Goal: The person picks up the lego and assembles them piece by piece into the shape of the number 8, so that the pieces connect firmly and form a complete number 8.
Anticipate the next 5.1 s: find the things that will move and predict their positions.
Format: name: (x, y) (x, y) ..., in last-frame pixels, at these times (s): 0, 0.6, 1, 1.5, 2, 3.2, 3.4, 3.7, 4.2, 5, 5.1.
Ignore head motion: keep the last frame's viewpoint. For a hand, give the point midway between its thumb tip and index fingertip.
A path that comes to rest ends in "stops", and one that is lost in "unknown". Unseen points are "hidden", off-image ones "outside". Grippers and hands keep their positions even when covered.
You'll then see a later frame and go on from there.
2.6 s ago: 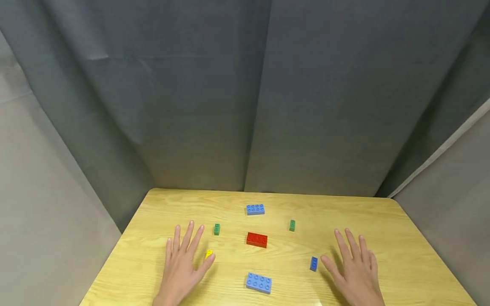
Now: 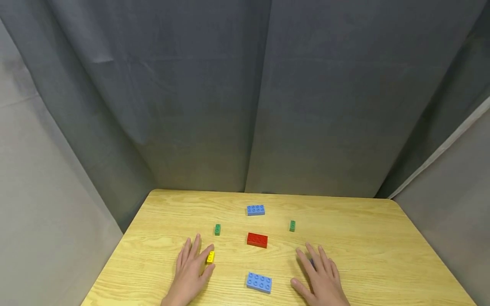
light blue 2x4 lego brick: (259, 283) (259, 283) (259, 283) (259, 282) (259, 280) (261, 269) stops
small yellow lego brick: (211, 257) (214, 260) (221, 265) (229, 269) (234, 266) (241, 261) (244, 260) (246, 260) (250, 263) stops
left hand: (222, 253) (226, 258) (234, 263) (240, 265) (245, 265) (252, 261) (254, 260) (257, 261) (260, 263) stops
right hand: (298, 260) (290, 270) (284, 275) (273, 277) (271, 277) (272, 266) stops

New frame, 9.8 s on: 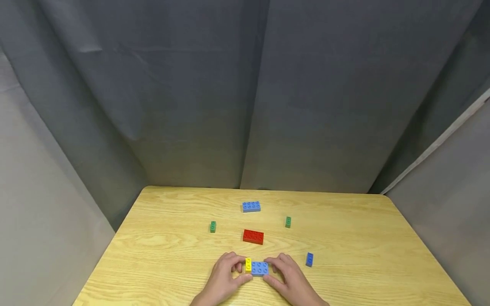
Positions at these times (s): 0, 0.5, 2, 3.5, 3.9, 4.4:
right hand: (270, 265) (273, 264) (289, 258) (308, 253) (307, 253) (311, 249)

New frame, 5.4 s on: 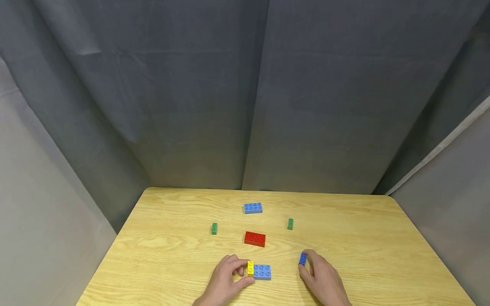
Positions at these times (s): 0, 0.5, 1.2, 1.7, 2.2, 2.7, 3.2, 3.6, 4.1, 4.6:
small dark blue lego brick: (302, 258) (295, 262) (291, 262) (287, 264) (285, 265) (282, 265) (279, 264) (277, 265) (274, 266) (272, 267)
right hand: (306, 257) (298, 259) (296, 261) (292, 262) (290, 262) (286, 261) (283, 260) (281, 261) (279, 262) (278, 263)

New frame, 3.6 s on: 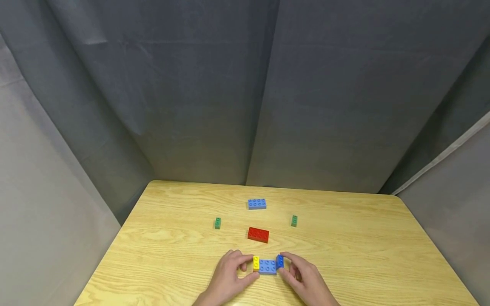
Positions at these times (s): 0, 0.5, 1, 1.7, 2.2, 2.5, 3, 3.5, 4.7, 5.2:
light blue 2x4 lego brick: (266, 267) (266, 267) (265, 266) (265, 267) (265, 267) (265, 267) (264, 267) (265, 266) (261, 256) (259, 251)
small yellow lego brick: (256, 263) (256, 262) (256, 263) (256, 262) (256, 263) (256, 263) (256, 263) (256, 262) (252, 252) (251, 248)
small dark blue lego brick: (279, 262) (277, 263) (275, 264) (274, 263) (274, 263) (274, 263) (274, 265) (273, 264) (270, 253) (268, 249)
left hand: (264, 262) (264, 262) (264, 262) (264, 262) (264, 262) (265, 262) (265, 263) (264, 262) (261, 253) (259, 245)
right hand: (284, 258) (282, 260) (281, 260) (279, 260) (279, 259) (280, 258) (280, 259) (279, 259) (275, 250) (273, 246)

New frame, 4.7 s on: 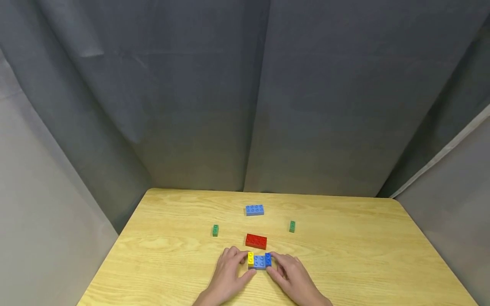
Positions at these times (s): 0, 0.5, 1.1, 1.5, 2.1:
left hand: (260, 259) (257, 251) (258, 251) (257, 251) (250, 237)

